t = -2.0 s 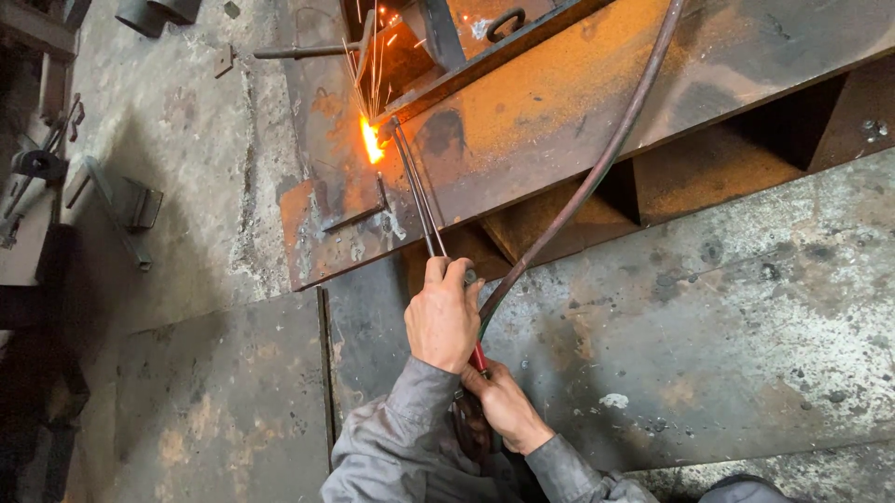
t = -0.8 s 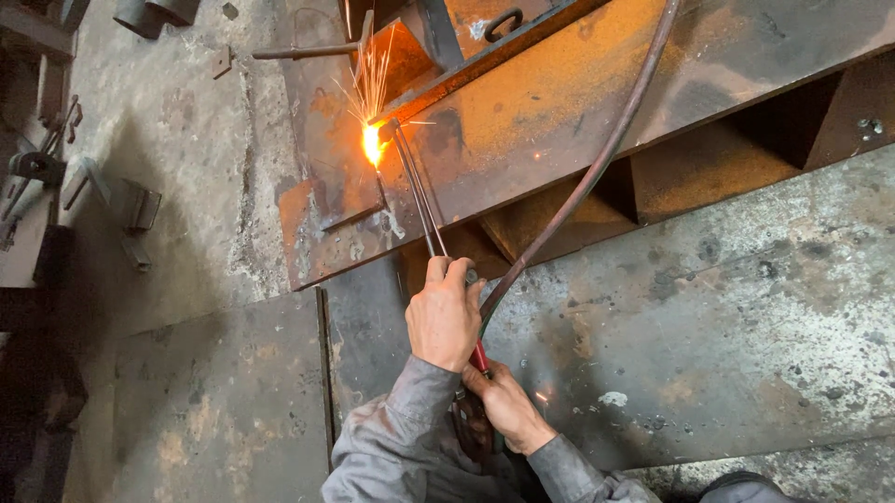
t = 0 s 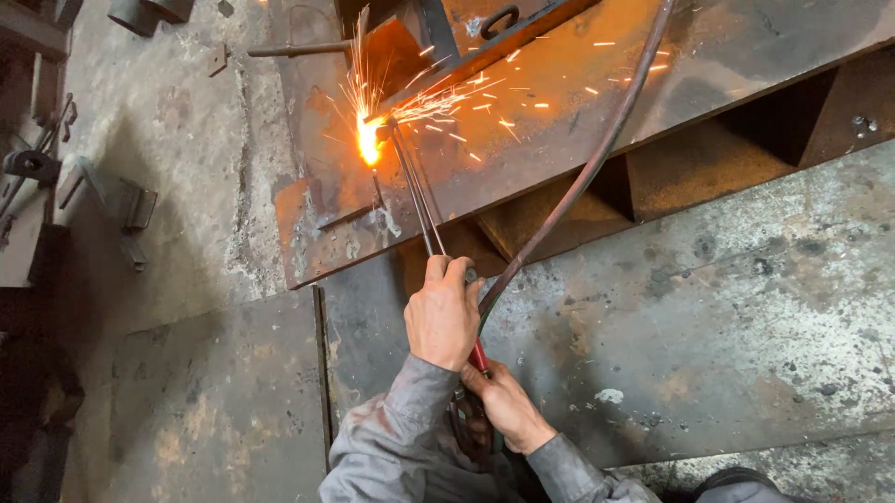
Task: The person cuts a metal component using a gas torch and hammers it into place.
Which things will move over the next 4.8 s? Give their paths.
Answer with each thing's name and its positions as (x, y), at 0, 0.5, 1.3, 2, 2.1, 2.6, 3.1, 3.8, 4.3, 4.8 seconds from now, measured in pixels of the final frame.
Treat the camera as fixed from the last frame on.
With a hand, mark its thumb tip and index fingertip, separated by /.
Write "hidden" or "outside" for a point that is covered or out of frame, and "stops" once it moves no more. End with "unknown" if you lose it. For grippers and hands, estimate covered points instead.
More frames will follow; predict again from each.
gas cutting torch with red handle: (445, 274) (444, 275) (443, 279) (438, 280) (438, 276) (463, 259) (450, 266) (446, 265) (441, 268) (435, 271)
left hand: (481, 281)/(467, 264) (480, 283)/(467, 266) (477, 287)/(464, 269) (474, 287)/(461, 269) (475, 285)/(462, 265) (502, 277)/(492, 247) (486, 275)/(473, 253) (477, 278)/(468, 256) (474, 279)/(464, 259) (469, 281)/(458, 262)
right hand: (461, 362)/(453, 380) (461, 360)/(452, 380) (460, 366)/(450, 382) (455, 363)/(452, 393) (455, 360)/(451, 390) (478, 363)/(479, 383) (469, 349)/(465, 375) (464, 352)/(460, 376) (460, 352)/(454, 380) (457, 356)/(450, 381)

